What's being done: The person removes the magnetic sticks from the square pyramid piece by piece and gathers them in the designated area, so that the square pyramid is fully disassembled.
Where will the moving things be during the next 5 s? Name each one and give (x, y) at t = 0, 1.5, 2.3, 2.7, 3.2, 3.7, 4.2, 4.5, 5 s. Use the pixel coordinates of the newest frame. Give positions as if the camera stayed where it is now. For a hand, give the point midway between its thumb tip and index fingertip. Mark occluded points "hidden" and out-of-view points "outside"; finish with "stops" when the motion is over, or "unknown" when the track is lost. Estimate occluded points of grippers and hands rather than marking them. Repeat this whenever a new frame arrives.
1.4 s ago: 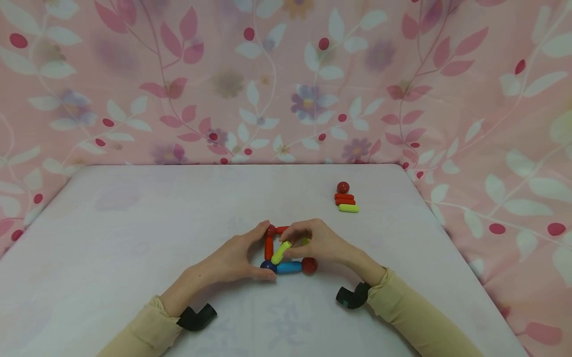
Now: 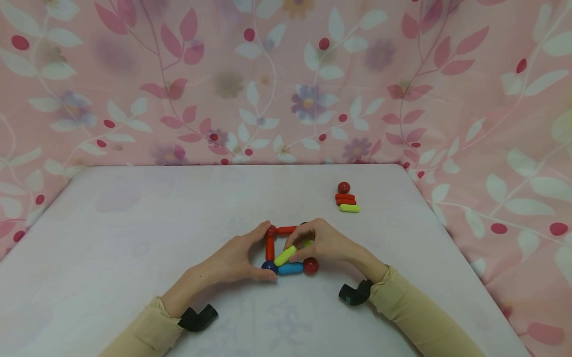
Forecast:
yellow magnetic stick: (285, 256) (319, 228) (355, 215) stops
right hand: (285, 255) (322, 227) (358, 214) (360, 214) (360, 214) (360, 215) (360, 214) (360, 214) (328, 202)

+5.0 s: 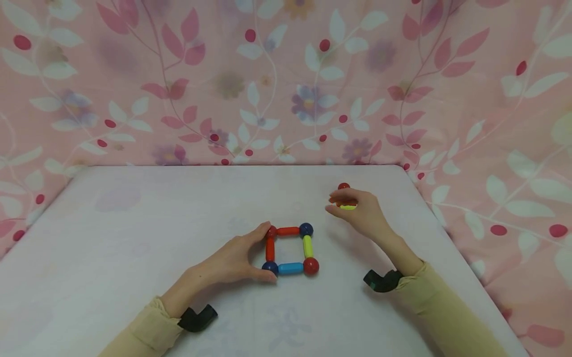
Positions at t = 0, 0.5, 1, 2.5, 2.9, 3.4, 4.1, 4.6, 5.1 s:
dark blue magnetic ball: (306, 230) (306, 230) (306, 229) (311, 222) (311, 217) (310, 188) stops
right hand: (328, 203) (301, 222) (298, 232) (303, 225) (305, 216) (305, 188) stops

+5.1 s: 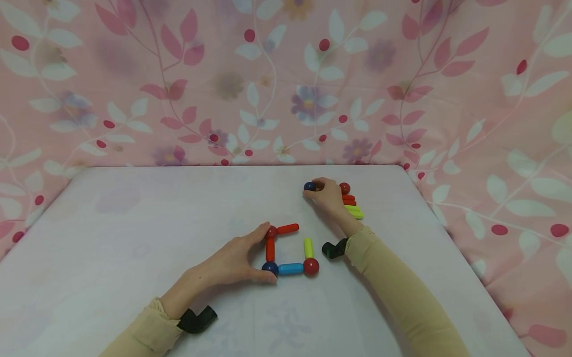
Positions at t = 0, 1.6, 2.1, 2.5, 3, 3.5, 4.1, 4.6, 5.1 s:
yellow magnetic stick: (308, 248) (308, 248) (308, 247) (309, 246) (310, 245) (310, 243) (314, 242) (314, 242) (325, 228)
right hand: (306, 187) (309, 234) (305, 246) (306, 248) (303, 247) (303, 247) (306, 246) (308, 242) (320, 227)

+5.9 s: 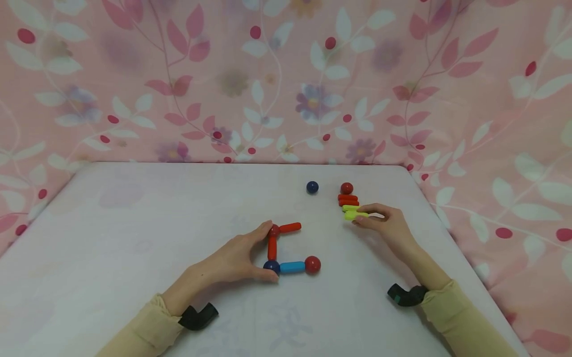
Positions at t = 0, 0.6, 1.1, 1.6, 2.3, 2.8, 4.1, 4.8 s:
right hand: (356, 213) (360, 217) (363, 222) (364, 224) (365, 224) (366, 223) (336, 212) (308, 253)

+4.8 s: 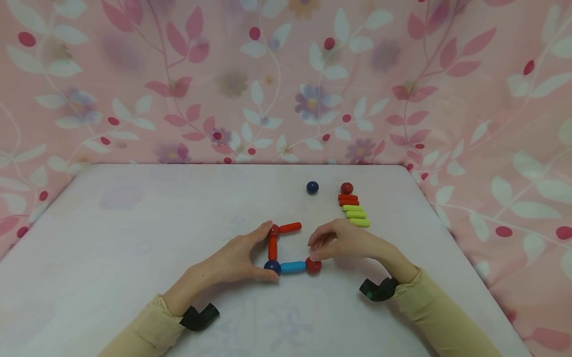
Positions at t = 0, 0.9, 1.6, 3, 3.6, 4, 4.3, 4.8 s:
red magnetic ball: (313, 265) (311, 256) (311, 254) (317, 218) (318, 184) (317, 192) (315, 198) (313, 200)
right hand: (309, 253) (303, 261) (302, 258) (312, 218) (313, 184) (314, 192) (312, 196) (311, 197)

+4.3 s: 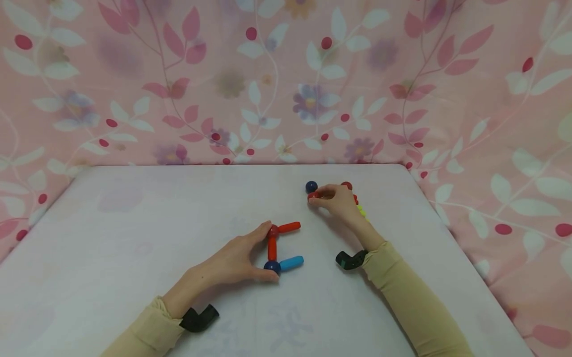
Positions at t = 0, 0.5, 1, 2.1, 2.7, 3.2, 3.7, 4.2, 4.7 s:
right hand: (311, 196) (310, 197) (309, 196) (307, 196) (288, 229) (281, 236) (279, 236) (280, 236) (285, 233)

